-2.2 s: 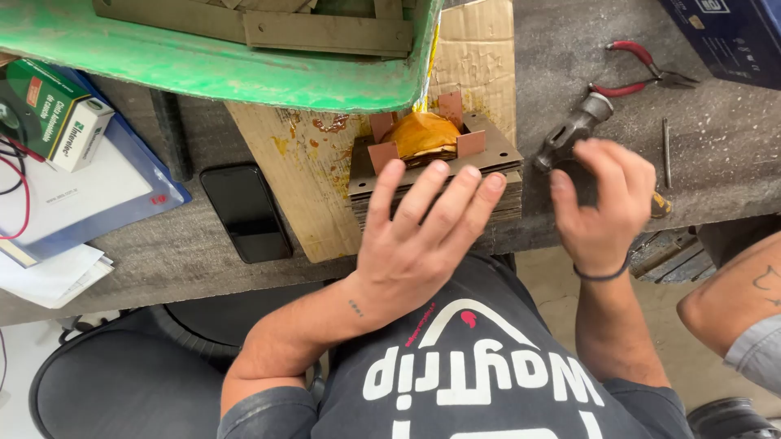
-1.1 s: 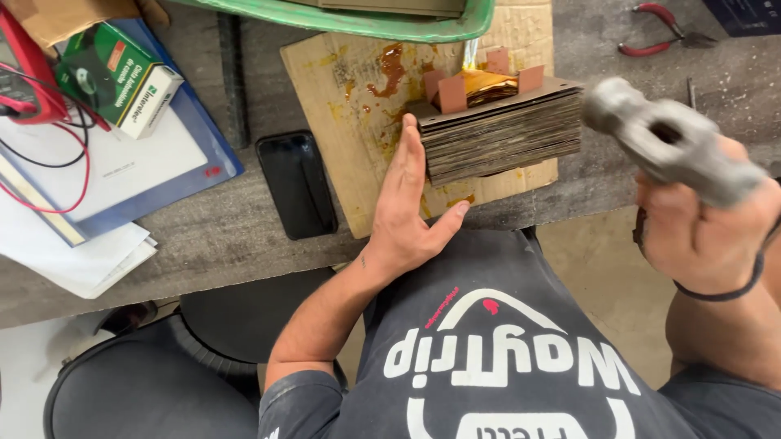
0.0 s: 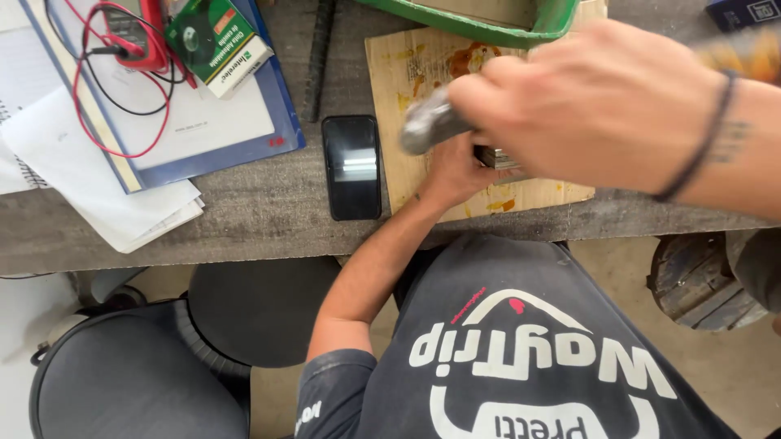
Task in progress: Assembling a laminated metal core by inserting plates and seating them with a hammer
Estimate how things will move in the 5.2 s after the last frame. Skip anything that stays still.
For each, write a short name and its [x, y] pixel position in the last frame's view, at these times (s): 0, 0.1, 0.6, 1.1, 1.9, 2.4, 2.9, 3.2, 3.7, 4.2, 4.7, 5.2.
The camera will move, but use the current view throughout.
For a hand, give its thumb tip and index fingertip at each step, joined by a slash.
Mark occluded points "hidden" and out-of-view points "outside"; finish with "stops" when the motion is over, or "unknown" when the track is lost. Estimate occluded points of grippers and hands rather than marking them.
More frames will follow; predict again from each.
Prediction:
ball-peen hammer with worn yellow handle: [561, 98] [526, 81] [576, 81] [611, 158] [690, 173] [650, 144] stops
laminated transformer core with coil: [500, 152] [505, 151] [530, 142] [560, 131] [558, 123] stops
thin flat metal lamination strip: hidden hidden hidden hidden hidden hidden [543, 171] [616, 174] [637, 102] [616, 100] [591, 99] [583, 104]
left hand: [531, 174]/[507, 154] [528, 172]/[505, 154] [507, 164]/[496, 153] [514, 188]/[488, 124] [513, 170]/[489, 108] [497, 180]/[474, 164] [507, 190]/[493, 177] [588, 190]/[588, 185] [631, 108]/[631, 105] [596, 88]/[593, 102] [542, 105]/[538, 104] [542, 105]/[539, 113]
right hand: [511, 104]/[517, 114] [460, 121]/[487, 115] [504, 107]/[525, 122] [611, 156]/[612, 132] [683, 170]/[695, 175] [691, 140]/[688, 134] [578, 176]/[596, 153] [651, 155]/[650, 156] [662, 91]/[655, 93] [656, 88]/[654, 93] [663, 87]/[655, 93] [643, 89]/[647, 93]

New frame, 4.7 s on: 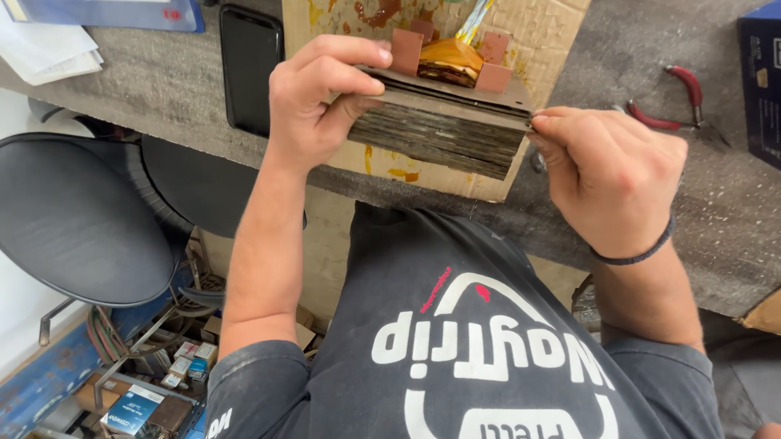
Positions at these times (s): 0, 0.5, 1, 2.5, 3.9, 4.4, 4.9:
ball-peen hammer with worn yellow handle: [585, 172] [585, 172] [585, 172] [511, 215] [568, 225] [542, 195] [525, 192]
laminated transformer core with coil: [442, 112] [442, 112] [442, 112] [425, 118] [440, 114] stops
thin flat metal lamination strip: [449, 107] [454, 108] [463, 83] hidden hidden hidden hidden
right hand: [541, 124]/[540, 126] [544, 113]/[554, 120] [542, 106]/[548, 104] [471, 244]/[484, 207] [598, 238]/[545, 211] [566, 202]/[515, 195] [557, 195]/[505, 188]

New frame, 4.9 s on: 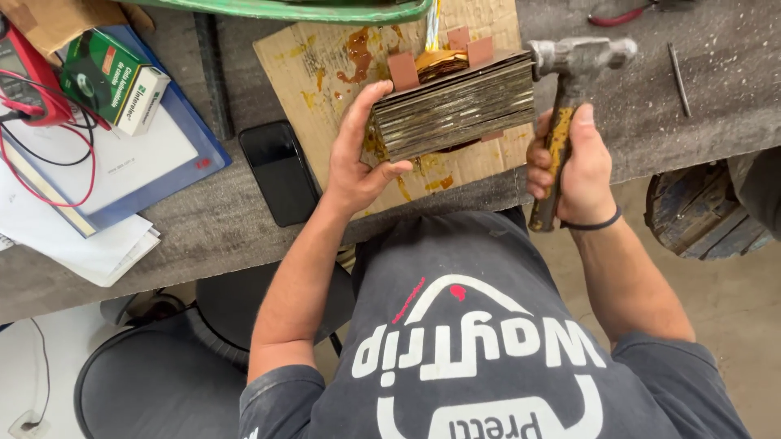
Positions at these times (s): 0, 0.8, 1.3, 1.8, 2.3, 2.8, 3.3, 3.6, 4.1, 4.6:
ball-peen hammer with worn yellow handle: [563, 122] [659, 140] [537, 108] [504, 134] [593, 109] [568, 108] [483, 124] [490, 130] [594, 97] [593, 77]
left hand: [410, 163]/[377, 88] [408, 165]/[375, 91] [410, 165]/[377, 90] [410, 165]/[377, 90] [415, 162]/[402, 108] [431, 148]/[400, 103] [431, 153]/[369, 84] [428, 150]/[377, 88] [414, 163]/[393, 99] outside
right hand: [598, 97]/[546, 125] [641, 137]/[625, 121] [523, 126]/[540, 105] [494, 145]/[520, 122] [569, 119]/[601, 100] [539, 120]/[572, 97] [466, 137]/[514, 120] [478, 144]/[512, 119] [582, 109]/[608, 91] [582, 84]/[590, 79]

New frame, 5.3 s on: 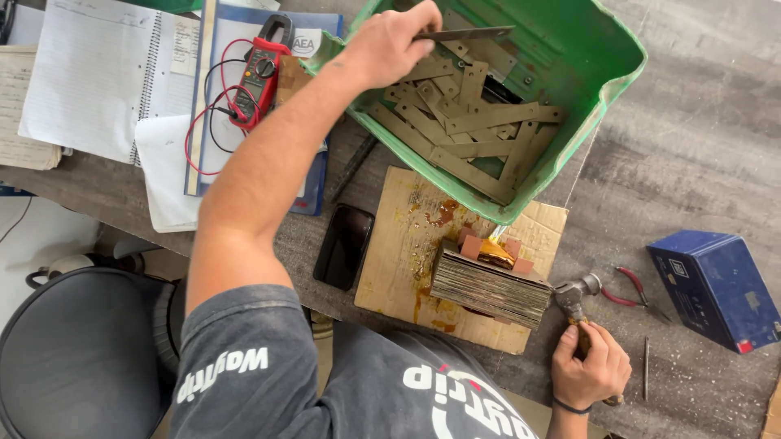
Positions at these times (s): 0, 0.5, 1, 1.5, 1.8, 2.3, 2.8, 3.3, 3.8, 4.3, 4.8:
ball-peen hammer with worn yellow handle: [583, 332] [582, 330] [583, 330] [583, 329] [583, 326] [583, 327] [583, 324] [583, 331] [592, 352] stops
thin flat metal lamination strip: hidden hidden hidden hidden hidden hidden hidden [373, 176] [497, 284] [498, 281] [486, 280]
left hand: [429, 44]/[432, 37] [435, 69]/[441, 49] [428, 80]/[453, 51] [473, 105]/[487, 55] [476, 91]/[481, 57] [480, 77]/[481, 41] unknown
right hand: [578, 326]/[584, 324] [580, 326]/[586, 325] [580, 327]/[587, 325] [582, 327]/[588, 326] [582, 325]/[587, 323] [582, 328]/[586, 325] [576, 328]/[581, 325] [587, 350]/[593, 344] [542, 300]/[546, 292] [548, 288]/[549, 287] [536, 298]/[533, 293]

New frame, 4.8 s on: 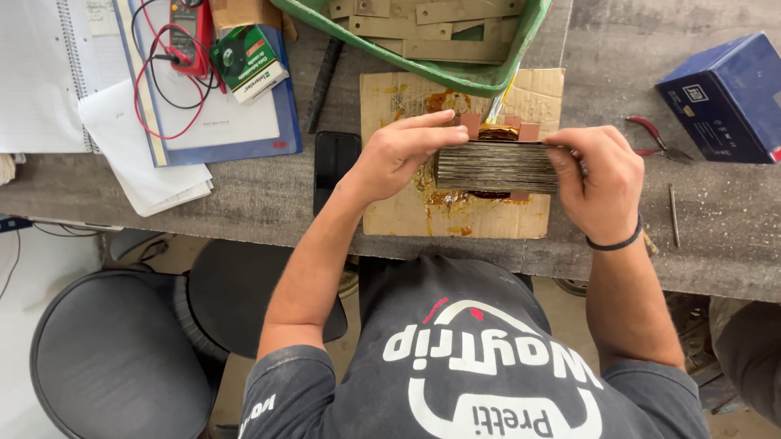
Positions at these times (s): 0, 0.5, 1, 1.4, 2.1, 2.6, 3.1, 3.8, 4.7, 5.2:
ball-peen hammer with worn yellow handle: [620, 209] [620, 209] [620, 209] [620, 209] [620, 209] [603, 191] [577, 214] [599, 179] [596, 158] [598, 156]
thin flat metal lamination strip: [498, 144] [501, 140] [513, 138] [512, 138] hidden hidden hidden hidden hidden hidden
left hand: [431, 144]/[461, 138] [468, 178]/[477, 136] [495, 205]/[493, 136] [490, 194]/[500, 138] [496, 200]/[500, 142] [470, 207]/[437, 137] [464, 215]/[433, 141] [419, 116]/[427, 90] [365, 15]/outside [359, 11]/outside
right hand: [556, 145]/[551, 142] [550, 140]/[542, 140] [557, 147]/[567, 107] [547, 139]/[566, 92] [535, 147]/[555, 95] [581, 190]/[607, 170] [605, 199]/[562, 198] [582, 184]/[605, 173] [580, 170]/[596, 158] [580, 169]/[597, 157]

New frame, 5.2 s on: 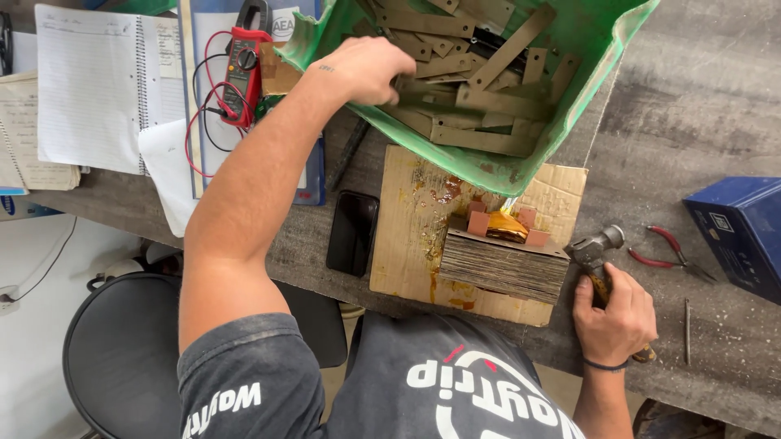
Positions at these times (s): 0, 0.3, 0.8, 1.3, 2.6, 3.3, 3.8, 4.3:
ball-peen hammer with worn yellow handle: [600, 284] [600, 284] [591, 269] stops
thin flat metal lamination strip: hidden [452, 56] [466, 112] [516, 252] [483, 245] [489, 248] [498, 246] [511, 248]
left hand: [392, 97]/[405, 73] [415, 52]/[418, 35] [428, 105]/[446, 97] [466, 247]/[481, 245] [440, 241]/[453, 229] [446, 244]/[458, 235] [459, 236]/[461, 240] [478, 243]/[476, 240]
right hand: [590, 274]/[609, 266] [590, 274]/[610, 265] [601, 278]/[618, 267] [568, 259]/[567, 256] [521, 249]/[522, 250] [535, 263]/[531, 250] [539, 256]/[530, 248] [553, 268]/[543, 256]

